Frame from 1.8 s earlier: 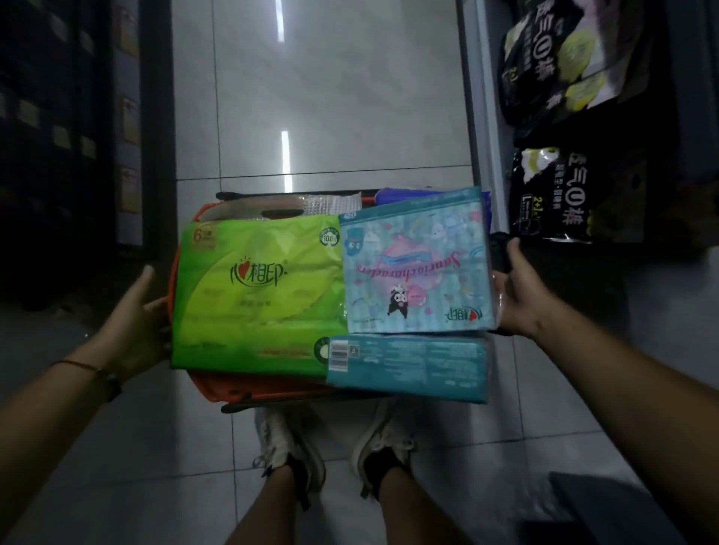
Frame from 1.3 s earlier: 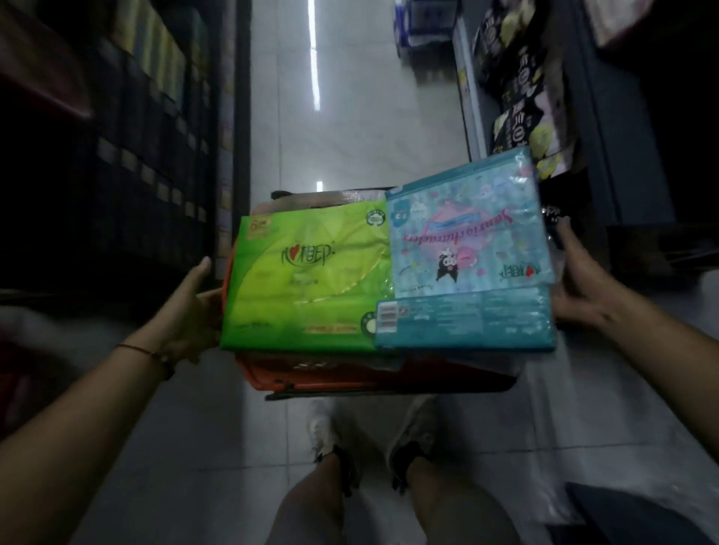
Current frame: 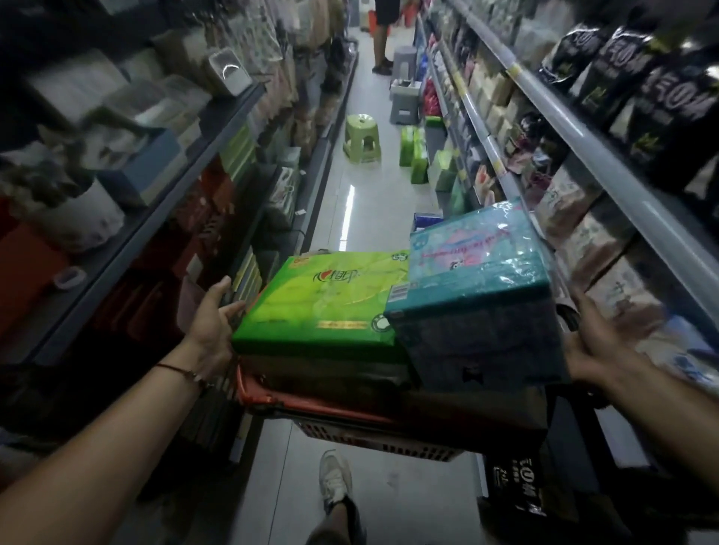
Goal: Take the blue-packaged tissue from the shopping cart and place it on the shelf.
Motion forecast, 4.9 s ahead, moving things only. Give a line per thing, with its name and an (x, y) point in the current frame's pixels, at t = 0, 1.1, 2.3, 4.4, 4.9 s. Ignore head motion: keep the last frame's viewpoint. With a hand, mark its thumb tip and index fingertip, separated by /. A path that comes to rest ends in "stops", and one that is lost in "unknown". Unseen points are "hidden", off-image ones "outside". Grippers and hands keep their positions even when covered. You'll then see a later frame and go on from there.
red shopping basket: (388, 376) (381, 181) (377, 104) hidden hidden
light blue cartoon tissue pack: (472, 245) (430, 98) (410, 52) hidden hidden
light blue cartoon tissue pack: (477, 326) (427, 122) (404, 60) hidden hidden
green tissue pack with handle: (324, 303) (349, 131) (358, 74) hidden hidden
left hand: (237, 279)/(258, 304) (302, 117)/(310, 136) (330, 61)/(334, 74) unknown
right hand: (556, 280)/(518, 311) (476, 115)/(459, 137) (438, 66)/(427, 76) unknown

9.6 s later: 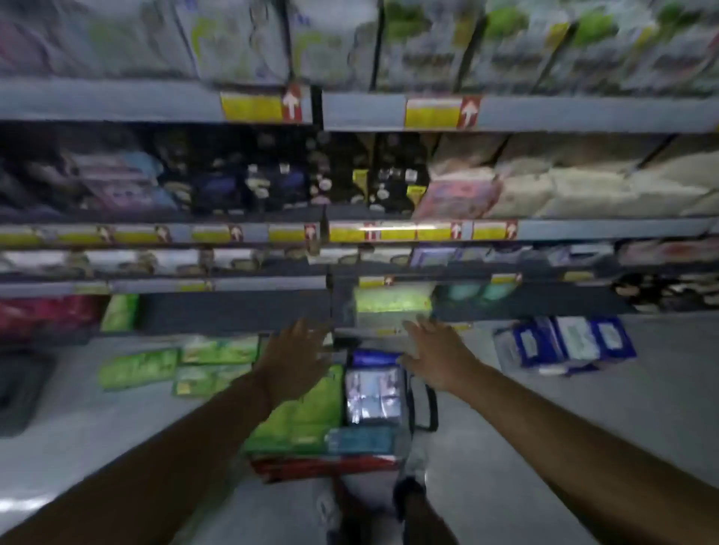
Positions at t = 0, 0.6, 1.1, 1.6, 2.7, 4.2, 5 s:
light blue cartoon tissue pack: (359, 439) (364, 436) (371, 394) (471, 211) hidden outside outside
left hand: (335, 356)/(326, 324) (339, 457)/(327, 421) (336, 400)/(332, 372) (387, 208)/(388, 120) unknown
right hand: (397, 355)/(405, 314) (381, 450)/(385, 421) (399, 393)/(400, 383) (535, 147)/(515, 202) unknown

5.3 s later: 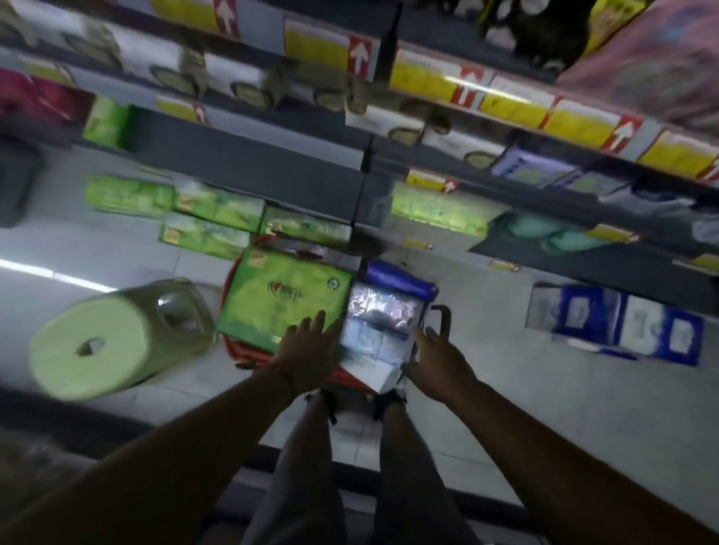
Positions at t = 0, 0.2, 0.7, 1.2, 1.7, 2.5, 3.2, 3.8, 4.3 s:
pink and blue tissue multipack: (380, 323) (380, 323) (380, 317) (384, 304) hidden hidden hidden hidden hidden
left hand: (340, 350)/(340, 312) (365, 344)/(360, 313) (371, 345)/(363, 316) (351, 299)/(350, 291) unknown
right hand: (399, 364)/(411, 324) (395, 345)/(408, 327) (387, 330)/(404, 330) (424, 314)/(428, 313) unknown

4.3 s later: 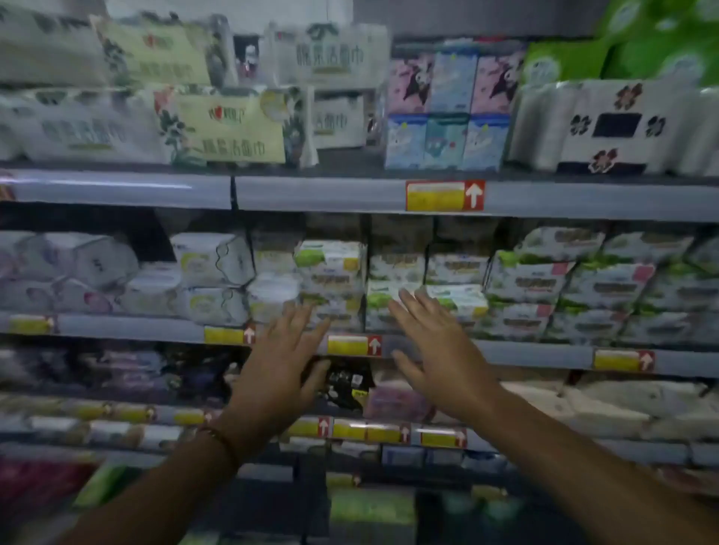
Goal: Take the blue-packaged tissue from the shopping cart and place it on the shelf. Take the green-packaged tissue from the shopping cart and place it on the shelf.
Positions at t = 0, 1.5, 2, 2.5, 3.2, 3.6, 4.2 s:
green tissue pack with handle: hidden outside outside outside outside outside (108, 539)
left hand: (328, 358)/(326, 316) outside outside outside outside outside outside/(97, 536)
right hand: (389, 345)/(389, 292) outside outside outside outside outside outside/(159, 542)

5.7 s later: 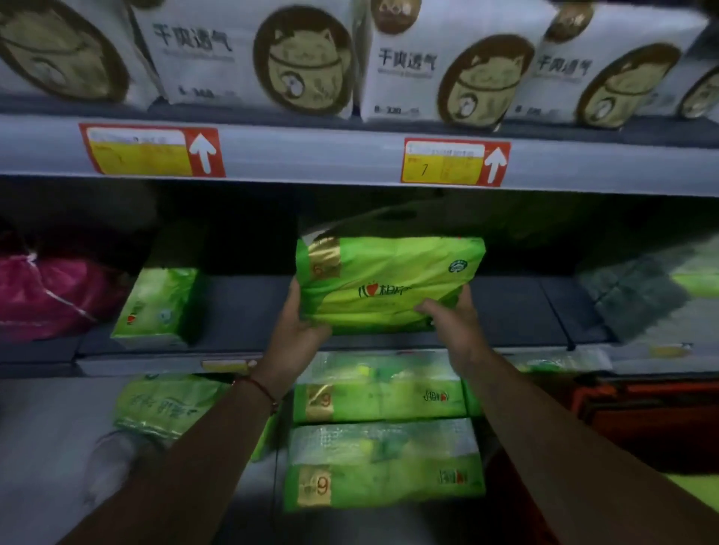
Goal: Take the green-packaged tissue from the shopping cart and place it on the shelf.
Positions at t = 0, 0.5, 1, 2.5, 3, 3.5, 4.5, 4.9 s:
green tissue pack with handle: (388, 283) (375, 253) (372, 260) stops
light green tissue pack: (694, 490) (694, 490) (694, 490) (615, 488) (701, 465) (650, 382) (366, 298) (387, 295)
left hand: (330, 327)/(322, 274) (323, 294)/(319, 253) (402, 376)/(397, 297) (604, 534)/(617, 450) (545, 510)/(555, 433) outside/(539, 484) (310, 352)/(304, 316) (322, 329)/(320, 292)
right hand: (416, 303)/(446, 276) (400, 282)/(442, 260) (477, 374)/(496, 294) outside outside unknown

